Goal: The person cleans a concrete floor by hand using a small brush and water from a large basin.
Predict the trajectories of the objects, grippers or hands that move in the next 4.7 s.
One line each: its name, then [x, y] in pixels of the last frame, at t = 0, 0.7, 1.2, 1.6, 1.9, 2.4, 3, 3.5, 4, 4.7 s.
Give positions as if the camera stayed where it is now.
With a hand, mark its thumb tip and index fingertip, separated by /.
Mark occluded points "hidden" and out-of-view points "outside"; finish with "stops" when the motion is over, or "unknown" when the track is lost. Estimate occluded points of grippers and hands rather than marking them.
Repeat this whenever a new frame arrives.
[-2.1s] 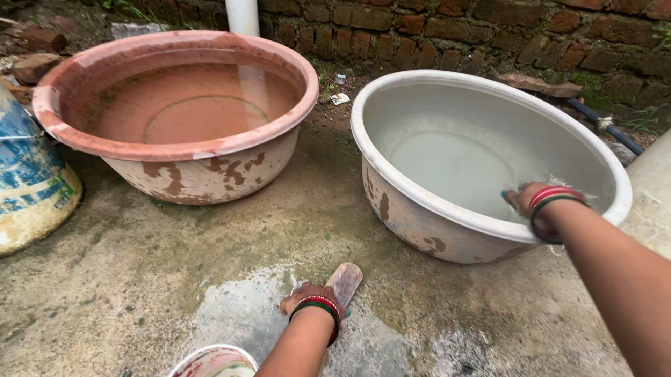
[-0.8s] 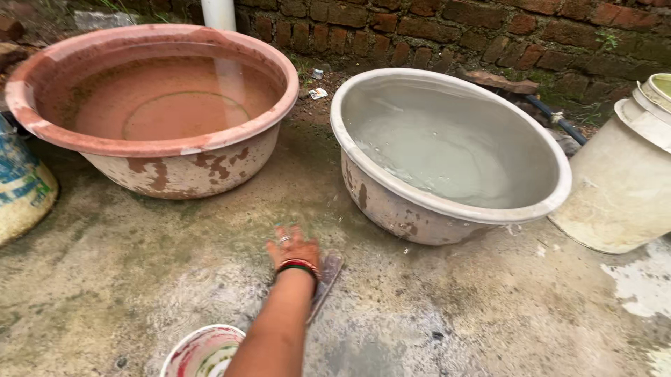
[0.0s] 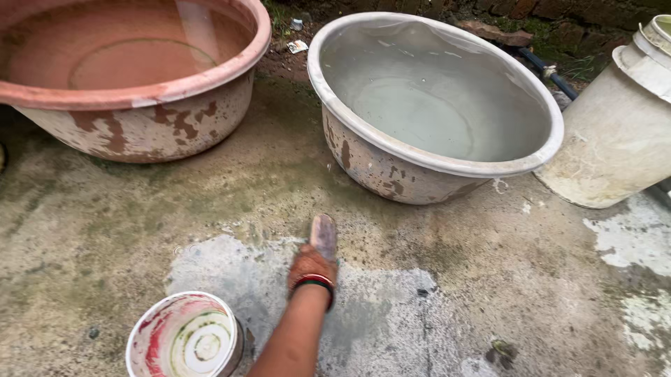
small scrub brush: [322, 243] [374, 208] [360, 206] [336, 207] [278, 218] [250, 198] [232, 186] [236, 203] [370, 222] [357, 300]
small white pail with red stains: [187, 338] [187, 338] [187, 338] [187, 338] [187, 338] [187, 338] [187, 338] [187, 338] [187, 338] [186, 322]
left hand: [330, 258]/[309, 253] [290, 333]/[268, 254] [289, 339]/[267, 252] [291, 340]/[267, 253] [289, 338]/[267, 254] [284, 314]/[267, 255] [288, 301]/[275, 256] [288, 305]/[271, 255] [282, 300]/[274, 261] [236, 336]/[209, 279]
right hand: [504, 373]/[511, 347] [357, 229]/[372, 208] [350, 228]/[364, 210] [343, 231]/[345, 210] [305, 245]/[289, 222] [274, 225]/[271, 209] [257, 216]/[260, 198] [258, 233]/[257, 207] [366, 251]/[382, 226] [370, 333]/[369, 291]

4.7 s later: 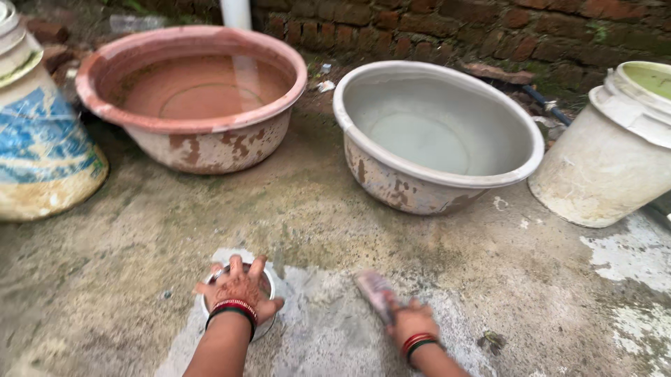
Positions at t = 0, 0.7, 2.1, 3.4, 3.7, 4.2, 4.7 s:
small scrub brush: [379, 296] [375, 278] [389, 264] [369, 274] [477, 266] [470, 270] [423, 269]
left hand: [280, 307]/[263, 262] [281, 286]/[259, 253] stops
right hand: [388, 331]/[390, 295] [366, 309]/[380, 274] [381, 296]/[393, 269] [376, 309]/[375, 272] [454, 276]/[482, 284] [456, 287]/[478, 268] [428, 299]/[438, 277]

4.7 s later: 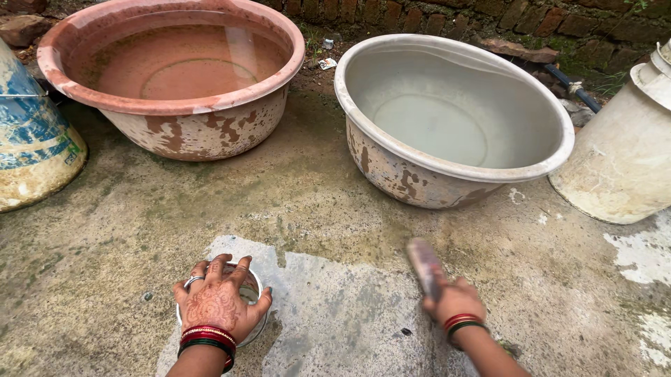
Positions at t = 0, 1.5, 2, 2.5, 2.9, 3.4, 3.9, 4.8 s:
small scrub brush: [426, 267] [441, 248] [448, 241] [416, 226] [316, 244] [314, 231] [352, 208] [328, 262]
right hand: [431, 300]/[442, 275] [417, 259]/[439, 263] [423, 247]/[443, 262] [396, 246]/[413, 243] [327, 275]/[324, 240] [311, 263]/[331, 244] [340, 219]/[364, 231] [332, 300]/[336, 263]

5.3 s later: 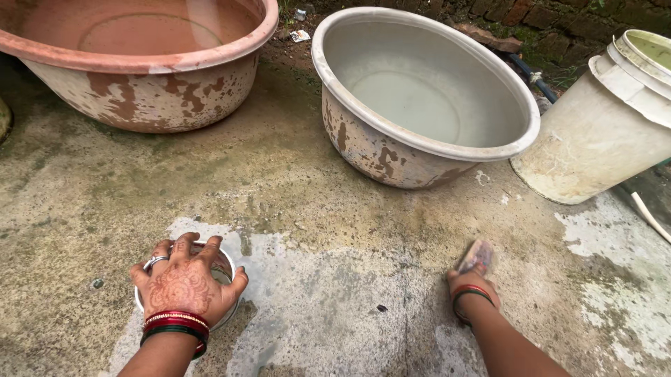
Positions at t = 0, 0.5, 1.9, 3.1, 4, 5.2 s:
small scrub brush: [474, 261] [442, 269] [462, 321] [502, 334] [553, 280] [523, 236]
small white pail with red stains: [189, 285] [186, 287] [187, 277] [400, 296] [409, 265] [411, 265]
left hand: [240, 278]/[213, 244] [233, 294]/[199, 230] [201, 310]/[200, 249] [419, 339]/[428, 272] [429, 305]/[437, 248] [434, 289]/[440, 247]
right hand: [447, 263]/[464, 281] [434, 295]/[454, 271] [455, 358]/[473, 321] [497, 375]/[515, 340] [523, 276]/[553, 282] [501, 245]/[522, 243]

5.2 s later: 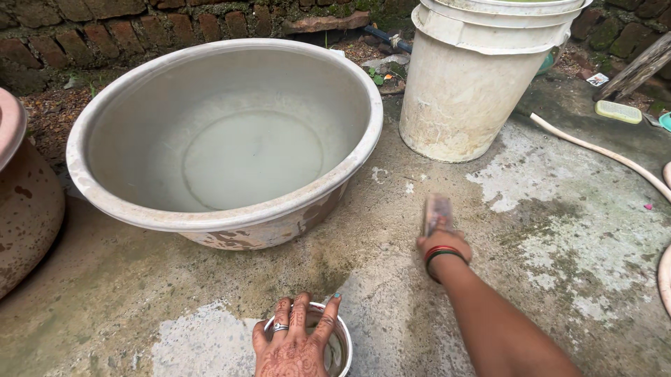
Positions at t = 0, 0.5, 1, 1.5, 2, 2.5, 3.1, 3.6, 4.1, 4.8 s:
small scrub brush: [437, 218] [363, 239] [497, 257] [615, 346] outside [565, 313] [614, 252] [637, 261] [615, 234] [619, 214]
small white pail with red stains: [309, 341] [306, 339] [312, 345] [298, 351] [287, 335] outside [450, 181] [390, 203] stops
left hand: [340, 363]/[335, 299] outside/[329, 294] outside/[333, 296] outside/[318, 300] [344, 367]/[334, 325] [597, 372]/[604, 373] [451, 191]/[447, 177] [448, 270]/[445, 237] [457, 275]/[448, 237] [459, 283]/[448, 247]
right hand: [419, 239]/[442, 224] [376, 273]/[377, 243] [473, 273]/[507, 253] [587, 371]/[627, 341] outside [596, 330]/[569, 322] [625, 258]/[645, 252] [615, 277]/[640, 263] [600, 252]/[629, 234] [588, 218]/[623, 216]

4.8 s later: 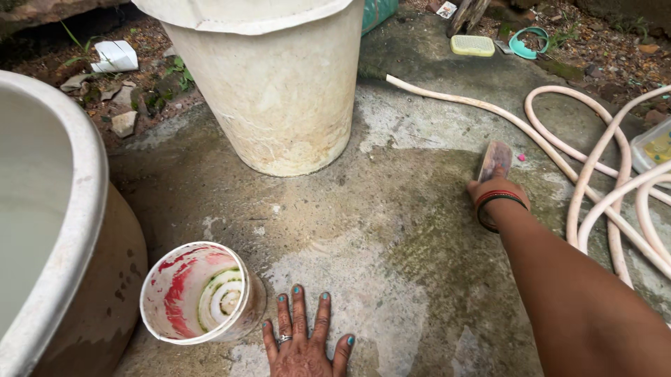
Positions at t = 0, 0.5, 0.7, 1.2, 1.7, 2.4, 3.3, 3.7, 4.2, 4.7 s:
small scrub brush: [494, 168] [459, 158] [445, 162] [524, 223] [527, 260] [440, 273] [377, 301] [360, 261] [396, 258] [407, 269]
left hand: [349, 334]/[322, 293] [348, 333]/[322, 292] [349, 335]/[321, 295] [340, 353]/[310, 300] outside outside [413, 346]/[362, 301] [371, 308]/[363, 262] [388, 300]/[394, 250] [378, 316]/[404, 270]
right hand: [467, 181]/[498, 166] [436, 178]/[467, 154] [426, 185]/[450, 159] [503, 254]/[521, 221] [510, 297]/[533, 254] [444, 324]/[457, 287] [450, 302]/[463, 246] [487, 352]/[469, 260] [492, 352]/[475, 257] [484, 342]/[463, 252]

